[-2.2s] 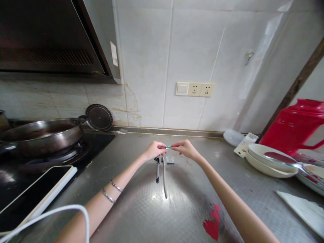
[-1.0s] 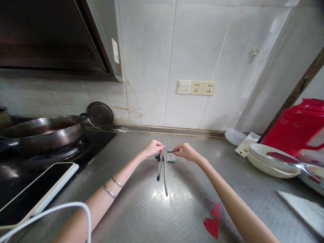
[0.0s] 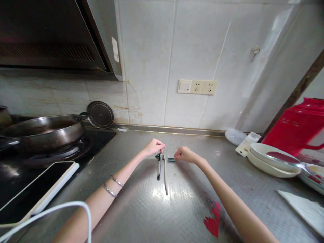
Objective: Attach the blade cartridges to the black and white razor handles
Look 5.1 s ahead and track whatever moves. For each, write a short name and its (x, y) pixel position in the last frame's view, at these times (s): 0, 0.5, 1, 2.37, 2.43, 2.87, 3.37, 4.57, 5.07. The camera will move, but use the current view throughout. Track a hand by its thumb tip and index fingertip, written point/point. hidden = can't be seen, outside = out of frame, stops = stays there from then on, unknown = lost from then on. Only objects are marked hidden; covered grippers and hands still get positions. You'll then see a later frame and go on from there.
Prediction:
black and silver razor: (159, 167) (159, 167) (159, 167) (159, 167) (159, 167) (159, 167) (157, 169) (209, 171) (208, 169)
white toothbrush-like handle: (166, 174) (166, 174) (166, 174) (166, 174) (166, 174) (166, 174) (166, 174) (166, 172) (191, 166)
left hand: (165, 146)/(166, 150) (165, 148)/(166, 151) (170, 162)/(171, 150) (170, 162)/(172, 152) (170, 159)/(171, 150) (162, 131)/(164, 133) (157, 144)/(157, 148) (167, 177)/(164, 181) (193, 178)/(189, 183)
right hand: (177, 158)/(175, 160) (176, 158)/(174, 160) (176, 158)/(174, 161) (176, 156)/(174, 157) (176, 154)/(175, 156) (161, 167)/(164, 171) (159, 169)/(160, 165) (208, 168)/(212, 172) (189, 163)/(192, 175)

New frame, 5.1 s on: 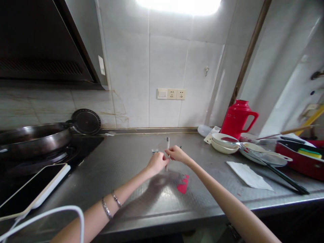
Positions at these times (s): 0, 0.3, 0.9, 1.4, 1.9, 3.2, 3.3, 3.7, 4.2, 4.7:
white toothbrush-like handle: (168, 153) (186, 151) (190, 159) stops
teal blade cartridge: (155, 152) (155, 152) (155, 152) (155, 152) (158, 150) (194, 155) stops
clear plastic cartridge case: (155, 151) (155, 151) (155, 152) (155, 152) (157, 150) (194, 156) stops
left hand: (169, 160)/(166, 164) (165, 162)/(164, 157) (155, 157)/(154, 147) (154, 156)/(155, 148) (156, 155)/(157, 147) (137, 147)/(138, 148) (136, 147)/(138, 148) (137, 147)/(134, 153) (139, 156)/(139, 160) (139, 157)/(140, 161)
right hand: (166, 150)/(169, 159) (184, 149)/(188, 156) (187, 156)/(191, 161) (186, 155)/(190, 158) (185, 154)/(184, 151) (197, 159)/(191, 153) (196, 159)/(191, 152) (178, 146)/(181, 150) (160, 154)/(162, 158) (161, 155)/(163, 159)

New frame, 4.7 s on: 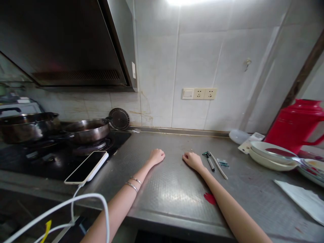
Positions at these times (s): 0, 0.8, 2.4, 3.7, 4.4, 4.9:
black and silver razor: (210, 161) (210, 161) (209, 162) (178, 150) (166, 154) (166, 154)
left hand: (163, 155)/(163, 158) (163, 155)/(162, 159) (163, 156)/(163, 159) (179, 151)/(176, 156) (167, 154)/(164, 155) (167, 150)/(163, 156)
right hand: (184, 156)/(186, 160) (184, 156)/(186, 160) (210, 166)/(215, 171) (178, 157)/(180, 157) (218, 165)/(221, 169) (218, 167)/(221, 173)

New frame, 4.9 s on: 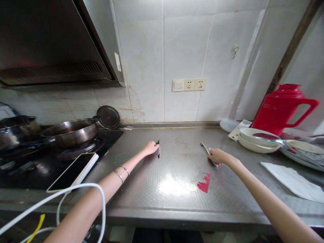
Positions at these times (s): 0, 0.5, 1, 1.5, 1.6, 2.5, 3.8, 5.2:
black and silver razor: (159, 149) (159, 148) (159, 148) (159, 148) (159, 148) (159, 148) (159, 148) (156, 140)
white toothbrush-like handle: (209, 154) (179, 150) (170, 151) stops
teal blade cartridge: (215, 152) (215, 152) (215, 152) (215, 151) (215, 151) (189, 145) (176, 147) (176, 148)
clear plastic cartridge case: (214, 152) (214, 152) (214, 152) (214, 149) (214, 150) (189, 144) (176, 147) (175, 148)
left hand: (160, 145)/(156, 151) (154, 144)/(153, 150) (153, 145)/(152, 150) (153, 143)/(152, 148) (152, 143)/(152, 147) (181, 153)/(179, 142) (174, 149)/(173, 141) (160, 137)/(160, 140)
right hand: (210, 156)/(213, 162) (179, 153)/(181, 156) (168, 153)/(171, 156) (214, 152)/(209, 143) (220, 154)/(213, 144) (194, 150)/(189, 139) (192, 148)/(189, 141) (191, 141)/(193, 142)

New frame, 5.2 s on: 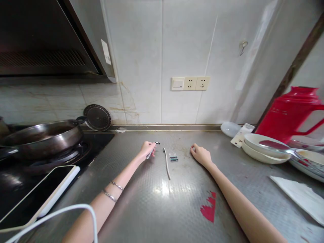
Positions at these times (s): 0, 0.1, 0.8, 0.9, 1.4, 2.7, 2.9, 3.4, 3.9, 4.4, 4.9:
black and silver razor: (151, 151) (150, 149) (153, 154) (152, 154) (150, 149) (155, 147) (157, 147) (159, 147) (159, 147) (156, 144) (158, 144)
white toothbrush-like handle: (167, 164) (167, 164) (167, 164) (167, 164) (167, 164) (177, 139) (175, 141) (177, 140) (175, 142) (173, 136) (174, 136)
left hand: (156, 145)/(156, 148) (152, 143)/(155, 146) (156, 146)/(156, 151) (155, 146)/(156, 151) (153, 141)/(158, 144) (163, 147)/(163, 143) (163, 148)/(165, 146) (164, 148)/(165, 147) (165, 148)/(166, 147) (163, 145)/(163, 144) (164, 145)/(166, 144)
right hand: (191, 149)/(193, 149) (191, 149)/(193, 149) (192, 149)/(192, 150) (191, 149)/(193, 150) (193, 147)/(193, 148) (182, 143)/(179, 143) (180, 144)/(177, 143) (181, 144)/(180, 142) (181, 144)/(180, 142) (178, 137)/(176, 137) (180, 136)/(178, 135)

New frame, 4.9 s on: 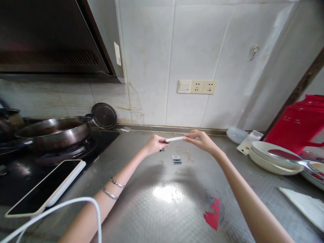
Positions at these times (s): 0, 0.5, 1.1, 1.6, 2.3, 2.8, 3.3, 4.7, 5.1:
black and silver razor: (165, 144) (165, 144) (166, 144) (166, 144) (167, 144) (162, 144) (164, 139) (164, 137) (162, 141)
white toothbrush-like handle: (179, 138) (181, 137) (180, 138) (182, 137) (184, 138) (190, 126) (187, 126) (176, 135) (174, 134)
left hand: (169, 146)/(170, 145) (169, 147)/(171, 146) (169, 147)/(170, 146) (169, 146)/(170, 145) (170, 145)/(170, 145) (168, 139)/(169, 138) (170, 138)/(169, 141) (166, 136)/(167, 139) (165, 134)/(166, 138)
right hand: (186, 139)/(183, 137) (186, 139)/(183, 140) (186, 139)/(184, 140) (187, 139)/(184, 140) (190, 139)/(188, 139) (193, 129)/(194, 134) (189, 131)/(183, 129) (179, 143)/(172, 135) (175, 140)/(170, 132)

